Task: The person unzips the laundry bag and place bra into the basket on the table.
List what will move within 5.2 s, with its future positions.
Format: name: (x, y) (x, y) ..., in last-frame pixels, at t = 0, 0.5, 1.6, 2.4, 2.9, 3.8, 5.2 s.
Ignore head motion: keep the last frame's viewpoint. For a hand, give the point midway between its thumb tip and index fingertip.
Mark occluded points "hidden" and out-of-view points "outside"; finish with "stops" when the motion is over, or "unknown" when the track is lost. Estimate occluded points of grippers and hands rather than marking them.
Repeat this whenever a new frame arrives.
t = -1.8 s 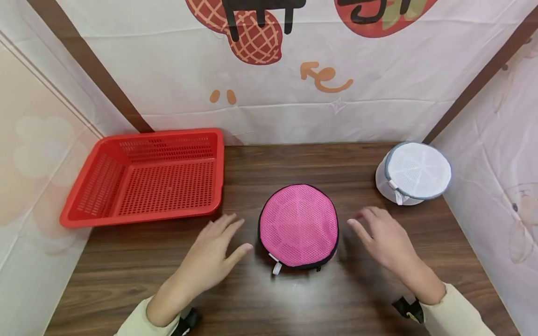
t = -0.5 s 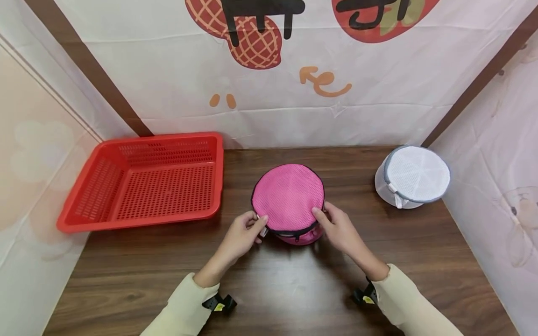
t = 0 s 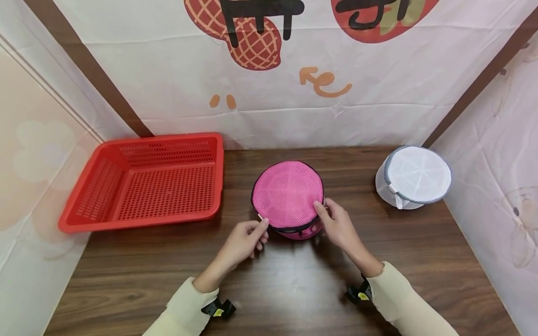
left hand: (258, 228) (270, 222) (279, 219) (278, 220) (277, 219) (273, 214) (283, 222)
right hand: (304, 207) (307, 211) (297, 231) (310, 226) (327, 215) (327, 216) (314, 227)

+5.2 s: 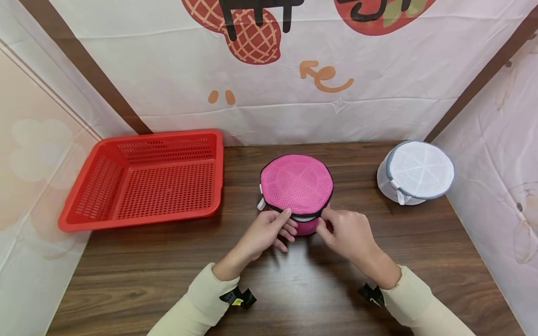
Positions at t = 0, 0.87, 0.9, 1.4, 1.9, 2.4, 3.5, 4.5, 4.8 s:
pink mesh laundry bag: (296, 193) (304, 195) stops
right hand: (316, 224) (307, 229) (307, 229) (305, 231) (305, 231) (304, 231) (313, 228) (327, 224) (329, 223)

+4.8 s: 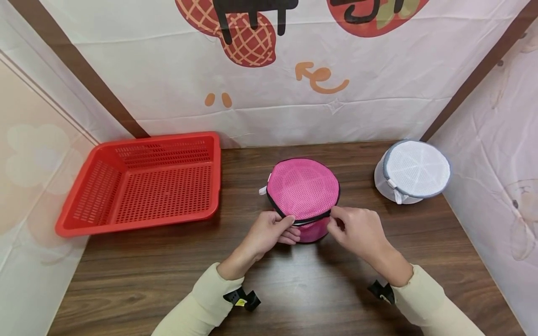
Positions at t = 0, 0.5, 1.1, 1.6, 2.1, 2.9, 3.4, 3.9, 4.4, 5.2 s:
left hand: (286, 223) (285, 224) (284, 226) (284, 226) (282, 223) (275, 216) (277, 218) (285, 222) (291, 222) (293, 224)
right hand: (327, 223) (337, 215) (342, 208) (343, 201) (343, 201) (343, 211) (339, 218) (329, 227) (318, 232) (311, 238)

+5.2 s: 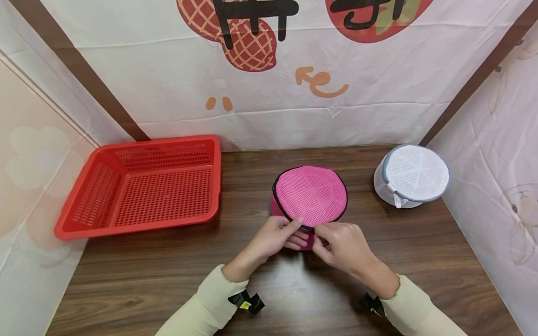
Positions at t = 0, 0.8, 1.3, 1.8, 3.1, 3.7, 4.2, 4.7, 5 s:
right hand: (311, 241) (309, 241) (310, 240) (312, 240) (323, 240) (329, 237) (339, 230) (345, 219) (346, 214)

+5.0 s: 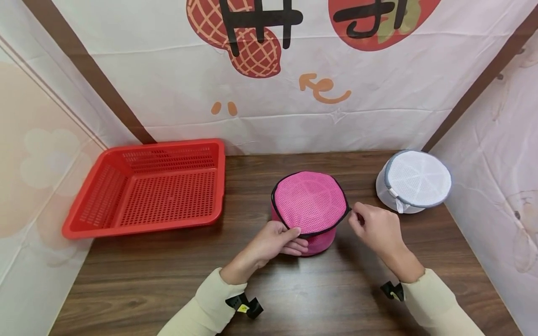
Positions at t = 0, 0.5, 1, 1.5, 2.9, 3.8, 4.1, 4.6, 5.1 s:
left hand: (292, 236) (293, 236) (292, 236) (290, 233) (286, 229) (286, 232) (285, 228) (291, 236) (294, 236)
right hand: (348, 217) (349, 212) (348, 214) (348, 216) (346, 226) (340, 231) (337, 236) (331, 241) (321, 246)

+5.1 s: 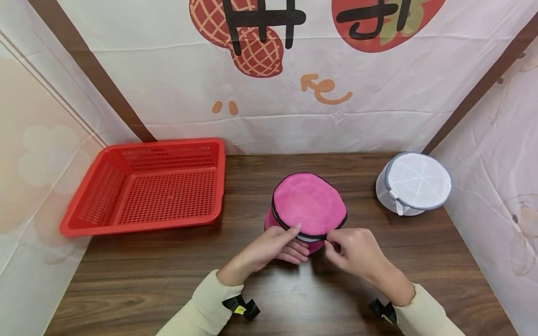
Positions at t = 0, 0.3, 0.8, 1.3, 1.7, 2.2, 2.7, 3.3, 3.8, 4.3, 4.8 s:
right hand: (321, 247) (316, 249) (311, 251) (310, 249) (310, 249) (319, 247) (327, 245) (337, 238) (339, 233) stops

